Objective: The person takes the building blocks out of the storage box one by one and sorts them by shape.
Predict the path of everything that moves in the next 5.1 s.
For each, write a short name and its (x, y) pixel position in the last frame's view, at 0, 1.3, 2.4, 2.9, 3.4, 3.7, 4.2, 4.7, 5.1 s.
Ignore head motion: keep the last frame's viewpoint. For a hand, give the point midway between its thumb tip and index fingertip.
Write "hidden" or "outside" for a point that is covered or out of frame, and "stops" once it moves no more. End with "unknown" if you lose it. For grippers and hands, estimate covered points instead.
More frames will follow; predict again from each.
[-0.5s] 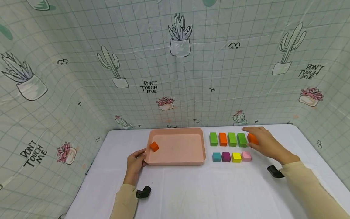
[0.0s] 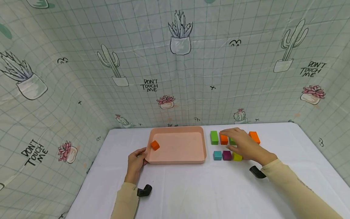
small orange cube: (155, 145) (155, 145) (155, 145) (155, 145) (155, 145) (155, 145) (156, 147) (163, 148) (175, 143)
right hand: (224, 139) (190, 146) (166, 138) (161, 140) (157, 142) (157, 144) (157, 145) (163, 145) (174, 144)

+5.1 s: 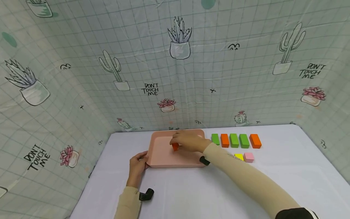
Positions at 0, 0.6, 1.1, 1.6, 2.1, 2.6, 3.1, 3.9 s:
small orange cube: (176, 146) (205, 145) (231, 147) (249, 155) (257, 156) (262, 154) (261, 157) (260, 158)
right hand: (175, 147) (205, 145) (232, 149) (249, 155) (256, 157) (262, 155) stops

